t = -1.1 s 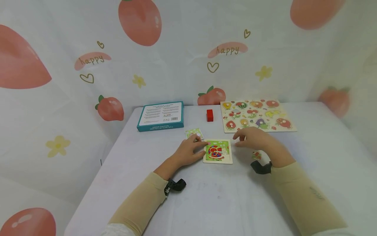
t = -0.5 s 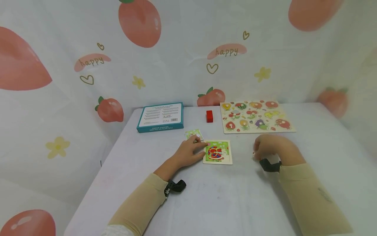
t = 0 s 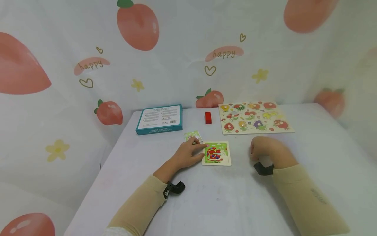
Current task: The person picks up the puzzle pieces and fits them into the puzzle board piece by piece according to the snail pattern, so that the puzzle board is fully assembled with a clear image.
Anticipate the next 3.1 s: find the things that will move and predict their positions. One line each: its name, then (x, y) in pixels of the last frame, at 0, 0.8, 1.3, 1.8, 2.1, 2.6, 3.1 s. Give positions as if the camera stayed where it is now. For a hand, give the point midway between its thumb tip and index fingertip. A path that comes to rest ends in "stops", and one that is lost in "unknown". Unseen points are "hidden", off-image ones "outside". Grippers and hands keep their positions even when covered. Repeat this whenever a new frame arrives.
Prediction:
small snail puzzle piece: (251, 152) (248, 146) (245, 141) (232, 148) (225, 154) stops
right hand: (254, 159) (248, 152) (242, 145) (229, 150) (220, 159) (220, 160) (222, 162)

